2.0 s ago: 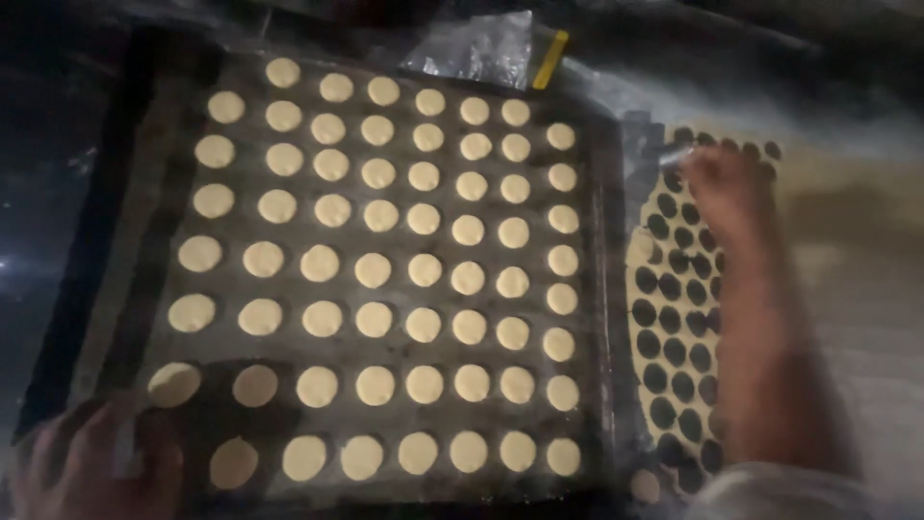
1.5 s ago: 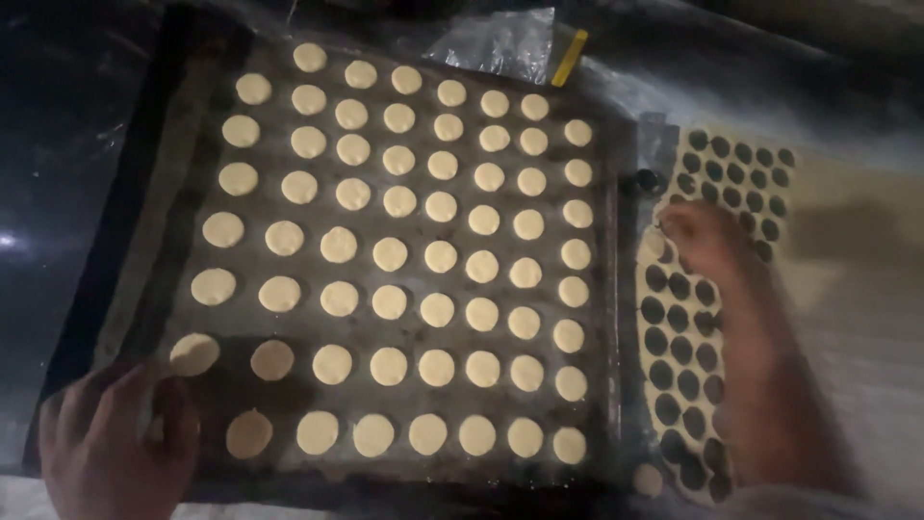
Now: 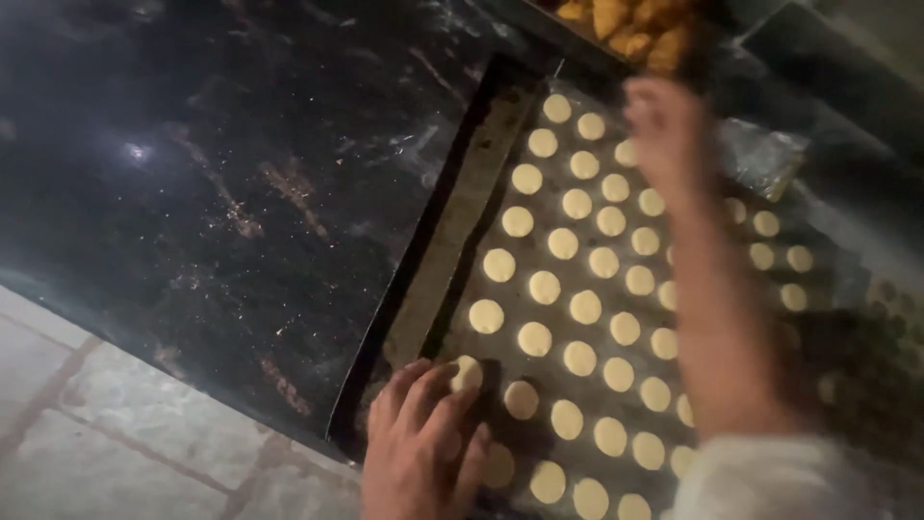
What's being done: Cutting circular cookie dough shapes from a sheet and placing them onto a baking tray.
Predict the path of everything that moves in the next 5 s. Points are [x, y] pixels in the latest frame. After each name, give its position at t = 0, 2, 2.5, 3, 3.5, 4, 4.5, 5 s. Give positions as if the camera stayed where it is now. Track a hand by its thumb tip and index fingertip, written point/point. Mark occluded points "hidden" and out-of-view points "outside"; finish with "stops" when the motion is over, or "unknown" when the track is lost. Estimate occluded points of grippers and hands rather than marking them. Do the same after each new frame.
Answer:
baking tray filled with dough rounds: [621, 303] [422, 247] [58, 98] [55, 63] stops
stained dark baking tray: [440, 238] [440, 238] [440, 238] [440, 238] [440, 238] [565, 346] [582, 343] [549, 334]
yellow-handled dough scraper: [791, 171] [791, 171] [791, 171] [791, 171] [791, 171] [791, 171] [754, 188] [890, 189]
round dough cutout: [557, 108] [174, 80] outside outside hidden hidden hidden hidden
left hand: [480, 428]/[468, 380] [81, 349]/[97, 306] outside/[10, 399] [212, 398]/[210, 372] [384, 403]/[369, 339] [352, 340]/[353, 293] [372, 351]/[374, 320] [325, 321]/[322, 294]
right hand: [634, 105]/[627, 88] [703, 381]/[680, 361] [266, 192]/[269, 174] [428, 415]/[416, 379] outside/[727, 498] [792, 236]/[792, 235] [783, 160]/[790, 164] [870, 171]/[892, 159]

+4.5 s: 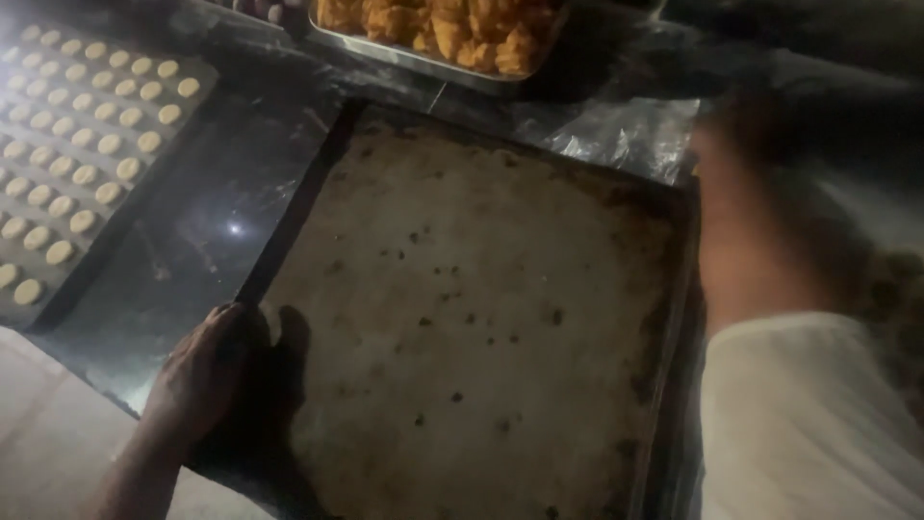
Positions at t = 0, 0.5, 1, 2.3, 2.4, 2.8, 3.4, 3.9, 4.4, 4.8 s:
stained dark baking tray: [462, 325] [463, 332] [433, 324] [393, 331] [386, 331] [373, 342] [353, 330] [366, 331] [364, 362] [370, 323]
yellow-handled dough scraper: [690, 144] [810, 105] [598, 267] [520, 137] [404, 260] [381, 93] [339, 94] [665, 443] [286, 391] outside
left hand: [237, 342]/[242, 315] [238, 327]/[242, 306] [246, 324]/[259, 302] [238, 336]/[241, 307] [236, 331]/[240, 303] [238, 331]/[254, 307] [230, 322]/[248, 299] [218, 315]/[243, 293] [198, 316]/[237, 297] [244, 323]/[240, 294]
right hand: [728, 108]/[746, 111] [802, 93]/[836, 74] [602, 290]/[616, 286] [532, 166]/[540, 174] [449, 267]/[455, 267] [408, 165]/[412, 159] [376, 114]/[391, 114] [668, 453]/[703, 448] [302, 360]/[332, 362] outside/[366, 511]

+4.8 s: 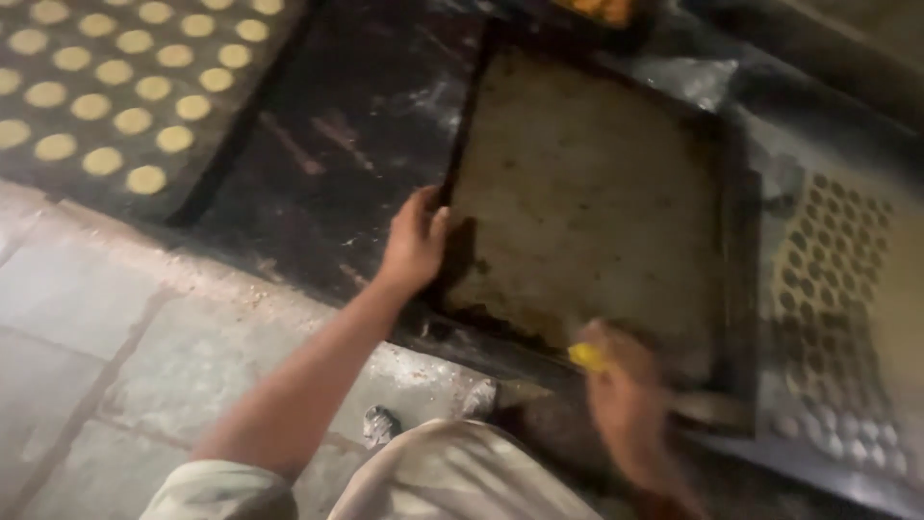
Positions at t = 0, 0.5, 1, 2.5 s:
stained dark baking tray: [585, 202] [578, 207] [581, 204] [535, 157]
yellow-handled dough scraper: [586, 352] [660, 409] [552, 357] [845, 442]
left hand: [443, 211]/[432, 188] [444, 212]/[434, 187] [441, 207]/[429, 187] [388, 174]/[387, 122]
right hand: [581, 354]/[590, 331] [645, 438]/[638, 422] [563, 344]/[563, 346] [834, 441]/[846, 435]

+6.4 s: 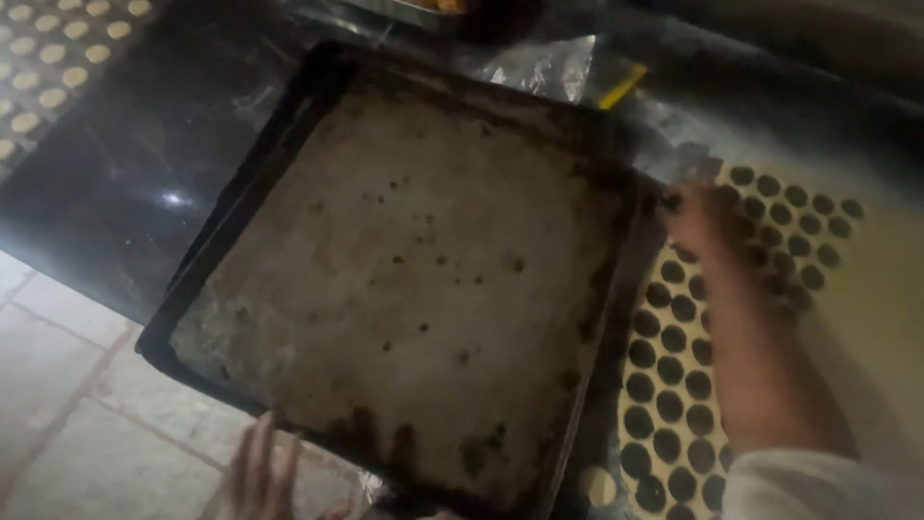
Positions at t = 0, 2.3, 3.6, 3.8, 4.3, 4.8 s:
metal cookie cutter: [670, 202] outside outside [821, 495] [547, 463] [654, 470]
round dough cutout: hidden [821, 516] [505, 448] stops
round dough cutout: hidden hidden hidden hidden [533, 468] [503, 454]
right hand: [662, 202]/[673, 190] outside outside [853, 519]/[857, 499] [572, 482]/[569, 479] [670, 490]/[664, 492]

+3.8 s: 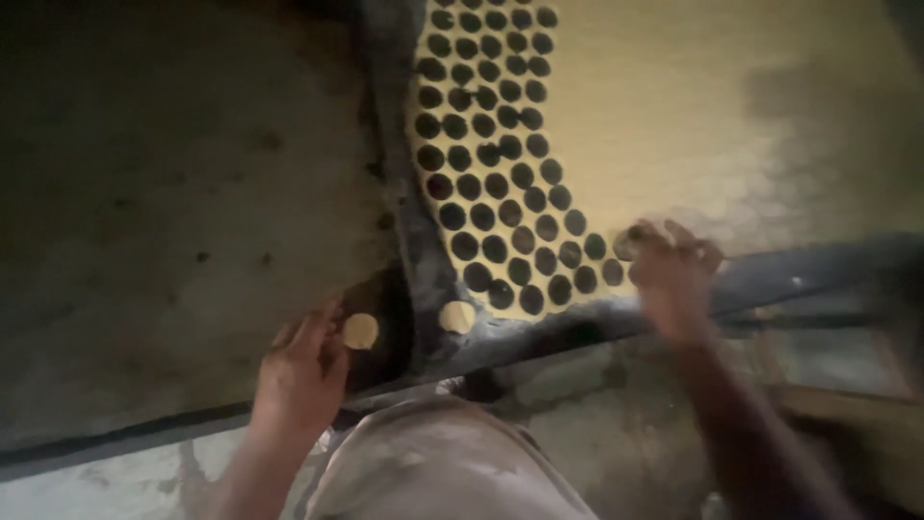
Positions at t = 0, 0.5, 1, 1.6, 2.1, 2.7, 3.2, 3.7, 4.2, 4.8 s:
metal cookie cutter: [631, 243] [414, 326] [507, 282] [694, 254] [646, 235] [622, 211] [387, 314] [452, 262] [621, 206] [571, 211]
round dough cutout: hidden [401, 335] [364, 336] [314, 339] [308, 333] stops
round dough cutout: hidden hidden hidden hidden hidden hidden [377, 319] [318, 326] [248, 335] [250, 341]
left hand: [335, 341]/[335, 300] [301, 354]/[304, 298] [299, 371]/[305, 327] [318, 352]/[306, 312] [269, 333]/[257, 307] [270, 338]/[251, 310] [258, 354]/[256, 307] [265, 374]/[274, 325] [237, 348]/[224, 312] [217, 348]/[200, 318]
right hand: [657, 248]/[654, 233] [438, 328]/[437, 329] [519, 292]/[522, 300] [668, 286]/[670, 279] [665, 256]/[665, 246] [648, 228]/[638, 207] [405, 314]/[407, 312] [468, 277]/[475, 275] [628, 227]/[625, 225] [583, 208]/[577, 210]

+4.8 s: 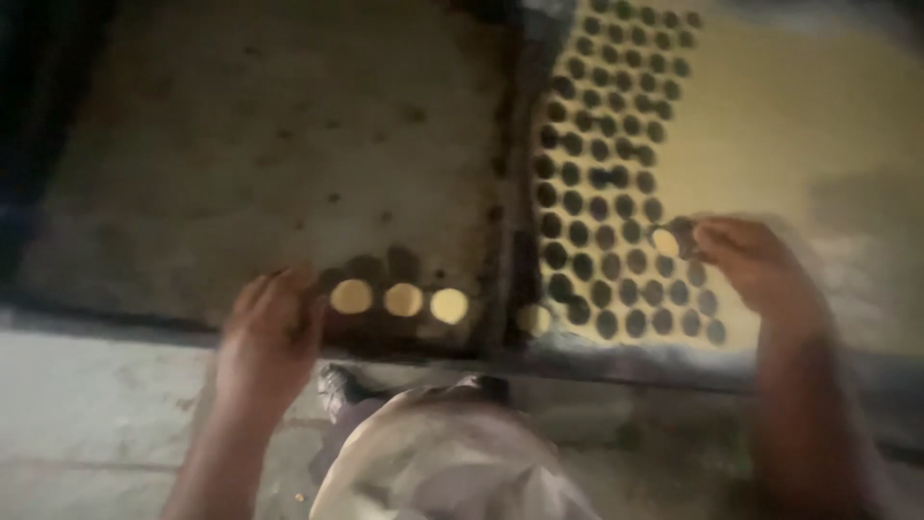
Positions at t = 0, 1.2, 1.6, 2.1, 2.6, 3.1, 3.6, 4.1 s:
metal cookie cutter: [676, 238] [724, 242] [687, 215] [503, 256] [360, 241] [718, 226] [691, 189] [533, 215]
round dough cutout: [666, 241] [285, 294] [301, 294] stops
round dough cutout: hidden hidden hidden [491, 258] [391, 269] [257, 285] stops
left hand: [316, 297]/[307, 265] [278, 305]/[267, 272] [268, 291]/[250, 266] [277, 291]/[270, 256] [265, 327]/[263, 259] [267, 307]/[241, 259] [262, 302]/[243, 269] [240, 293]/[223, 249]
right hand: [692, 239]/[682, 239] [732, 261]/[725, 254] [710, 231]/[703, 212] [542, 263]/[532, 261] [388, 256]/[387, 253] [691, 253]/[689, 257] [708, 205]/[700, 184] [563, 215]/[560, 213]

